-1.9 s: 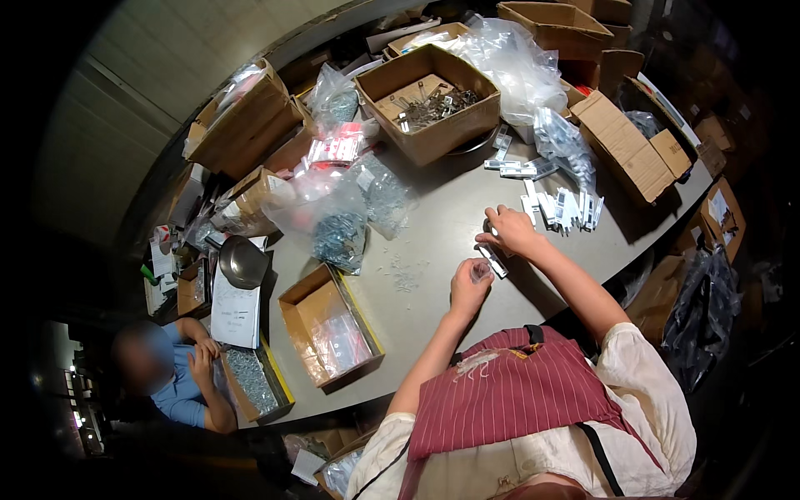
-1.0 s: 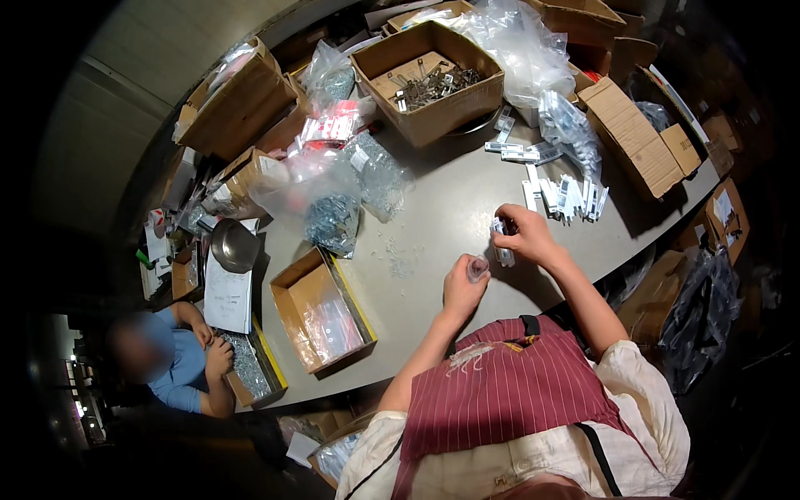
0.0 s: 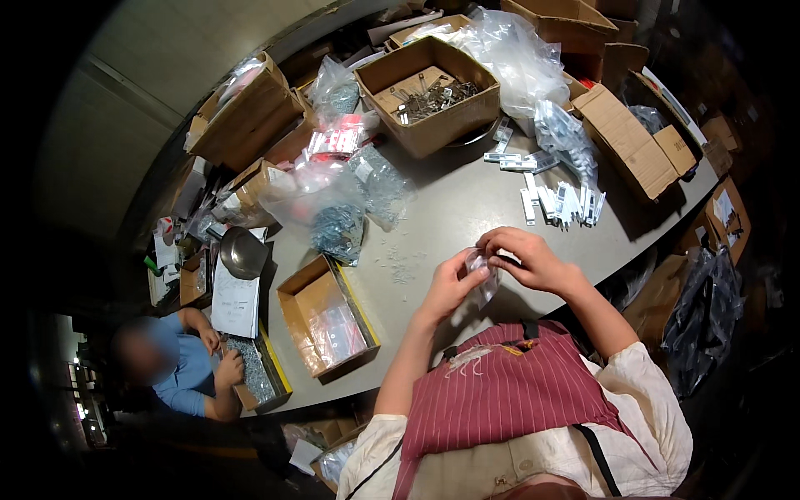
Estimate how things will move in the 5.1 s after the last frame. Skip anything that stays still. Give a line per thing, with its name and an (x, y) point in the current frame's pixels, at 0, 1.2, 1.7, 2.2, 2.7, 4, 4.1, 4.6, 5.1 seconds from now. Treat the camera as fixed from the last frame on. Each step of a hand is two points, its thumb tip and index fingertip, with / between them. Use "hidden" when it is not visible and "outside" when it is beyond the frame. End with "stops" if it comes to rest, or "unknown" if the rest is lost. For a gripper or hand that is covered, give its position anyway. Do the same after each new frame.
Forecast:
small clear zip bag: (482, 278) (461, 282) (413, 346) (393, 411) (384, 458) hidden hidden hidden hidden
pair of white plastic catches: (482, 274) (463, 281) (417, 348) (394, 412) (386, 458) hidden hidden hidden hidden
small clear zip bag: hidden hidden hidden hidden hidden (345, 315) (345, 309) (415, 275) (443, 308)
left hand: (484, 271)/(487, 261) (447, 286)/(444, 285) (383, 338)/(388, 339) (364, 415)/(368, 400) (359, 454)/(362, 453) (346, 322)/(338, 325) (340, 313)/(339, 319) (411, 289)/(405, 286) (435, 307)/(436, 298)
right hand: (493, 263)/(489, 254) (462, 287)/(459, 276) (419, 322)/(419, 317) (360, 402)/(372, 396) (347, 321)/(331, 297) (411, 277)/(408, 278) (431, 262)/(428, 264) (439, 277)/(434, 265) (444, 259)/(426, 249)

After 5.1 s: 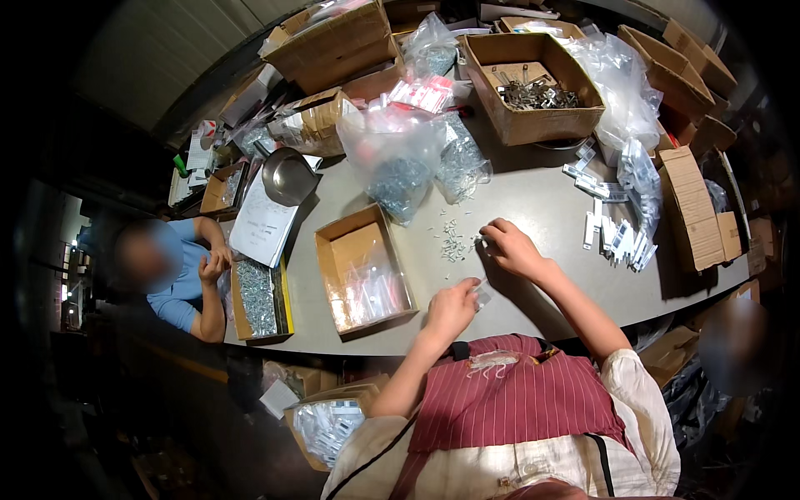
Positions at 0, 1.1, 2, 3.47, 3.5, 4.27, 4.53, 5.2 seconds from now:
small clear zip bag: (480, 297) (510, 279) (520, 278) (523, 275) (523, 275) (523, 273) (519, 275) (532, 276)
left hand: (473, 294)/(476, 286) (511, 278)/(503, 276) (518, 284)/(515, 274) (522, 280)/(519, 269) (522, 279)/(519, 269) (522, 280)/(519, 269) (521, 280)/(518, 269) (532, 284)/(534, 271)
right hand: (496, 250)/(482, 235) (557, 256)/(552, 246) (541, 266)/(539, 260) (544, 275)/(549, 262) (544, 276)/(549, 263) (553, 267)/(555, 258) (547, 270)/(547, 264) (557, 278)/(551, 261)

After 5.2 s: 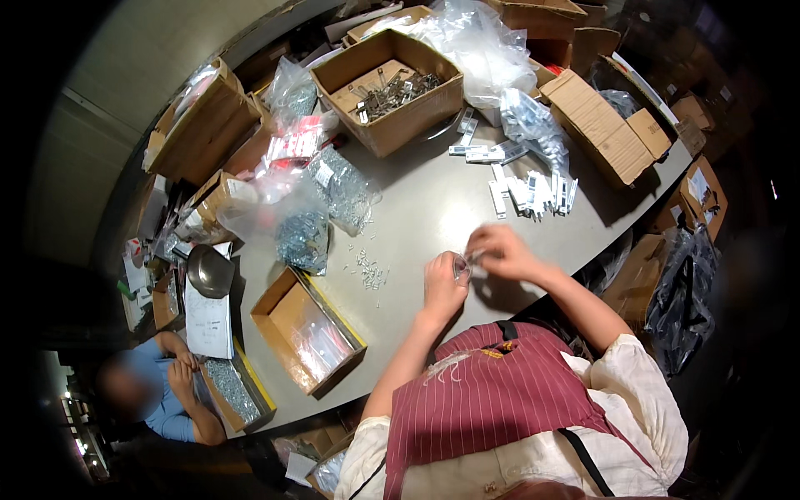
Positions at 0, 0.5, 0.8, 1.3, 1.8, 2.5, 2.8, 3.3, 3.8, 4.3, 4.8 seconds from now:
small clear zip bag: (460, 267) (497, 258) (489, 263) (475, 252) (454, 257) (464, 260) (465, 266) (457, 281) (401, 366) (381, 418) (365, 458)
pair of white plastic catches: (500, 195) (484, 203) (490, 233) (488, 232) (479, 231) (465, 257) (465, 268) (458, 290) (393, 385) (372, 441) (356, 480)
left hand: (464, 275)/(460, 262) (490, 259)/(493, 242) (485, 265)/(488, 249) (482, 255)/(479, 238) (462, 258)/(457, 250) (478, 260)/(474, 250) (477, 272)/(478, 258) (436, 271)/(440, 271) (384, 363)/(384, 363) (362, 440)/(362, 441) (351, 469)/(353, 468)
right hand: (484, 259)/(471, 245) (484, 195)/(491, 194) (492, 224)/(498, 223) (474, 220)/(491, 211) (475, 238)/(483, 218) (479, 257)/(471, 233) (482, 265)/(477, 255) (465, 269)/(469, 261) (401, 353)/(389, 351) (372, 431)/(363, 429) (376, 441)/(361, 440)

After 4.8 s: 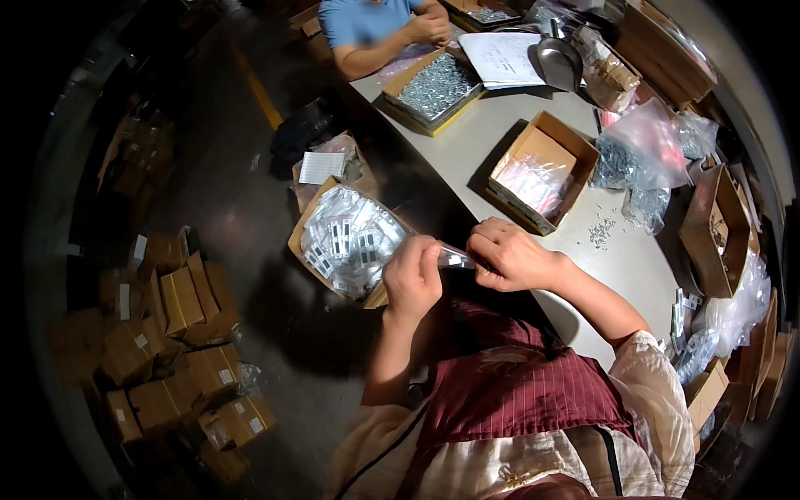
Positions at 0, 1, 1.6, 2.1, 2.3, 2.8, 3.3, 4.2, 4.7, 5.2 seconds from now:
small clear zip bag: hidden (554, 182) (585, 294) (564, 301) (558, 297) (576, 283) (583, 285) (592, 294) (598, 296) (597, 302)
left hand: (433, 244)/(434, 246) (494, 215)/(494, 201) (576, 284)/(578, 279) (569, 280)/(571, 280) (564, 278)/(569, 278) (581, 275)/(575, 272) (587, 293)/(580, 280) (586, 298)/(595, 287) (594, 304)/(610, 292) (592, 313)/(608, 299)
right hand: (480, 268)/(479, 252) (567, 182)/(568, 181) (596, 291)/(601, 280) (586, 248)/(598, 243) (592, 257)/(595, 252) (606, 303)/(612, 284) (604, 303)/(606, 296) (609, 291)/(613, 289) (605, 325)/(609, 305) (609, 330)/(608, 314)

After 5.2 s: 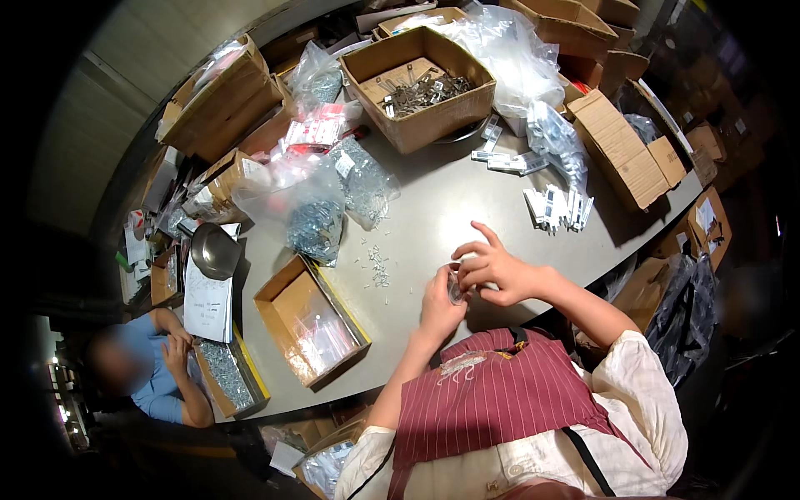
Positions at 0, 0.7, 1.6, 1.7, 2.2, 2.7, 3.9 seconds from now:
small clear zip bag: (455, 285) (454, 265) (460, 300) (462, 296) (450, 298) (452, 293) (481, 318)
pair of white plastic catches: (505, 162) (493, 166) (487, 285) (484, 288) (480, 301) (508, 278) (483, 269)
left hand: (466, 293)/(456, 269) (466, 268)/(453, 262) (477, 293)/(484, 284) (477, 294)/(479, 287) (466, 290)/(467, 291) (473, 297)/(476, 287) (490, 295)/(502, 288)
right hand: (485, 294)/(467, 289) (494, 186)/(501, 169) (481, 255)/(482, 266) (479, 261)/(482, 269) (482, 289)/(479, 290) (499, 260)/(496, 261) (480, 247)/(476, 239)

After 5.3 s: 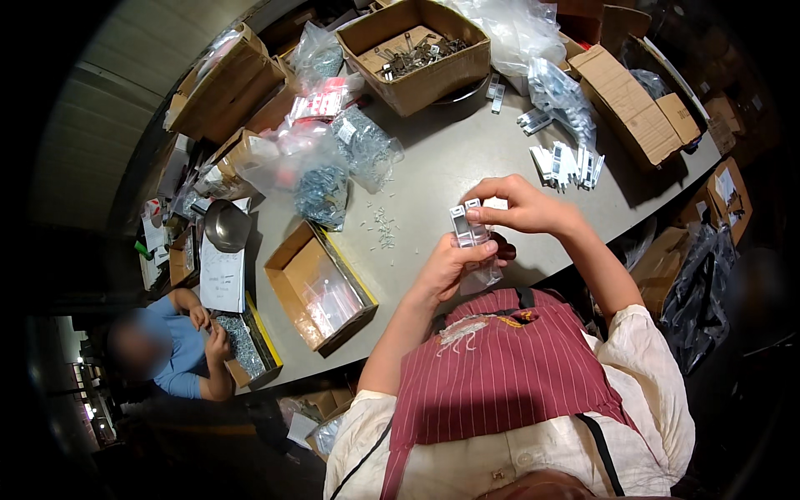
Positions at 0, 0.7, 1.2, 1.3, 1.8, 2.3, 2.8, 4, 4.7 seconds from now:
small clear zip bag: (479, 265) (462, 256) (468, 243) (460, 245) (383, 349) (357, 458) hidden hidden hidden
pair of white plastic catches: (470, 229) (462, 249) (470, 247) (459, 248) (393, 390) (358, 458) hidden hidden hidden
small clear zip bag: hidden hidden hidden hidden hidden (331, 293) (331, 278) (445, 268) (433, 305)
left hand: (493, 244)/(500, 236) (476, 246)/(486, 230) (440, 229)/(443, 227) (437, 242)/(436, 238) (370, 355)/(366, 355) (350, 454)/(346, 453) (352, 365)/(340, 362) (440, 272)/(420, 245) (428, 303)/(428, 293)
right hand: (473, 216)/(467, 204) (476, 237)/(471, 229) (474, 226)/(477, 216) (465, 237)/(464, 222) (396, 339)/(385, 338) (336, 297)/(319, 286) (328, 266)/(328, 262) (461, 260)/(432, 230) (398, 244)/(400, 230)

